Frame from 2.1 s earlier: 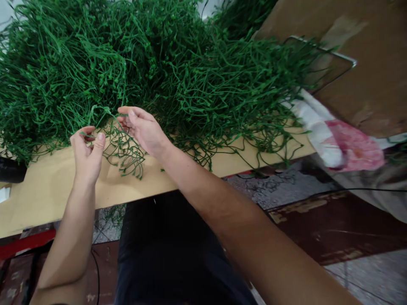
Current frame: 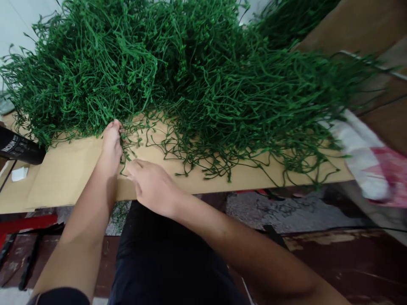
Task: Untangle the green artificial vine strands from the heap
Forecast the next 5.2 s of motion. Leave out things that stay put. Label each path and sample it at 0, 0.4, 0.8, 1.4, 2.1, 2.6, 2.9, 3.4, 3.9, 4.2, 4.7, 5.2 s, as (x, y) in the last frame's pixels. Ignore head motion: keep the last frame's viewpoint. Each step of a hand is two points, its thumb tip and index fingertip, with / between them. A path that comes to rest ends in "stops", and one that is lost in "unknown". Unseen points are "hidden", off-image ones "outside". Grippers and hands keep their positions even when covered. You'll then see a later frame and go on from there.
tangled green vine sprig: (125, 144) (140, 144) (143, 144) (143, 144) (143, 142) (144, 143) (142, 148) stops
right hand: (141, 169)/(134, 170) (225, 85)/(237, 68) (155, 133)/(156, 139) (157, 140)/(162, 147) (159, 137)/(161, 140) (155, 135)/(157, 140) (149, 139)/(149, 149) (159, 151)/(157, 164) (173, 117)/(179, 110) (143, 137)/(143, 138) (140, 129)/(144, 131) (143, 134)/(142, 131)

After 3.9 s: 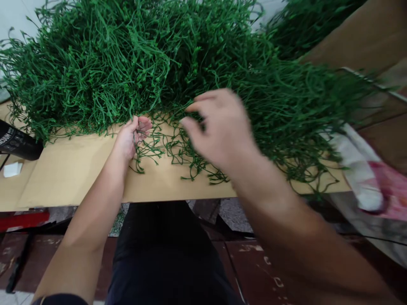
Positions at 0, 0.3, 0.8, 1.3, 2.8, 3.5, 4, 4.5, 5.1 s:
left hand: (137, 114)/(145, 121) (140, 115)/(147, 121) (140, 119)/(145, 124) (142, 120)/(146, 124) (138, 120)/(141, 126) (139, 118)/(140, 125) stops
right hand: (184, 118)/(190, 112) (148, 137)/(147, 138) (148, 128)/(150, 131) (149, 134)/(147, 131) (182, 126)/(175, 134) (151, 148)/(153, 151) (158, 159)/(169, 170) (222, 119)/(224, 113) (154, 152)/(154, 157)

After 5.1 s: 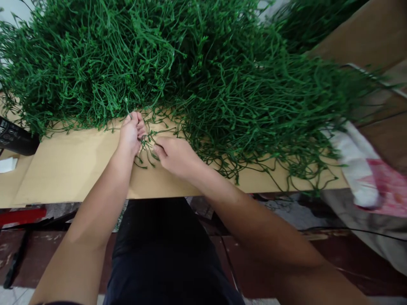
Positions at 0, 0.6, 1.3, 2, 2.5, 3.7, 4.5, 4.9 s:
tangled green vine sprig: (146, 146) (137, 138) (144, 140) (136, 133) (152, 156) (164, 170) hidden hidden
left hand: (137, 111)/(139, 119) (128, 108)/(131, 118) (137, 107)/(140, 117) (120, 102)/(128, 106) (161, 128)/(158, 144) (162, 137)/(175, 139) (97, 213)/(100, 210) (87, 213)/(93, 207)
right hand: (156, 147)/(156, 153) (165, 187)/(164, 198) unknown

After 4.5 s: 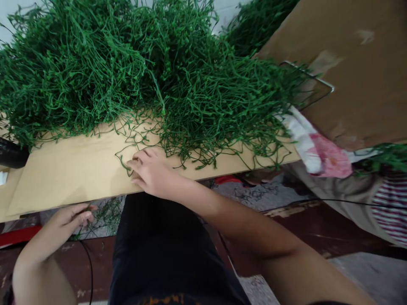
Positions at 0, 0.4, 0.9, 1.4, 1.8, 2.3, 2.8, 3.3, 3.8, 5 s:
green vine sprig with buds: hidden hidden hidden hidden hidden hidden (128, 123) (143, 138) (148, 139) (148, 133)
left hand: (91, 214)/(96, 212) (82, 214)/(88, 210) (147, 163)/(146, 143) (142, 155)/(135, 141) (188, 146)/(172, 130) (158, 135)/(156, 138) (128, 129)/(130, 137) (151, 153)/(152, 161) (160, 159)/(159, 168) (148, 110)/(149, 118)
right hand: (132, 179)/(129, 167) (148, 160)/(146, 163) (150, 144)/(154, 148) (188, 115)/(192, 100) (185, 135)/(186, 118) (188, 133)/(190, 119) (159, 130)/(160, 121) (137, 128)/(142, 132) (139, 123)/(152, 128) (143, 135)/(140, 125)

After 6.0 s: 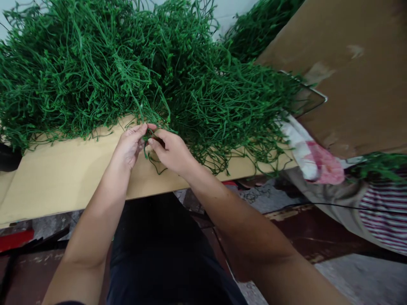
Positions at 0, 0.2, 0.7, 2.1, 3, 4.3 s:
green vine sprig with buds: (146, 142) (147, 142) (143, 148) (141, 146) (142, 149) (130, 136)
left hand: (147, 124)/(154, 128) (145, 123)/(152, 128) (135, 132)/(137, 132) (146, 132)/(147, 132) (145, 129)/(151, 130) (129, 131)/(128, 128)
right hand: (149, 140)/(153, 145) (155, 134)/(156, 146) (150, 166)/(148, 176) (153, 141)/(148, 146) (157, 153)/(157, 136) (138, 190)/(140, 193)

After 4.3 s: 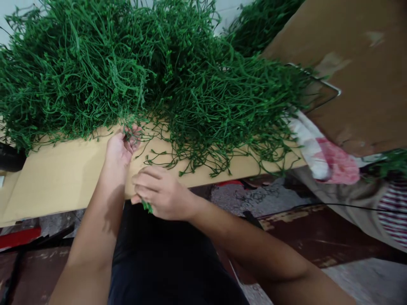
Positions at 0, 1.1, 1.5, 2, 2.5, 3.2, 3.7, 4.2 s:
long green vine stem: hidden (155, 120) (169, 126) (165, 142) (155, 147) (152, 134) (145, 146) (145, 146)
left hand: (128, 131)/(127, 128) (131, 130)/(132, 128) (124, 129)/(126, 127) (157, 125)/(165, 129) (152, 124)/(160, 128) (146, 124)/(151, 127) (136, 125)/(140, 118) (136, 123)/(139, 125)
right hand: (136, 190)/(139, 193) (158, 146)/(163, 150) (180, 148)/(184, 153) (174, 154)/(170, 151) (164, 162)/(164, 164) (162, 140)/(161, 136) (157, 156)/(160, 155) (155, 162)/(153, 164)

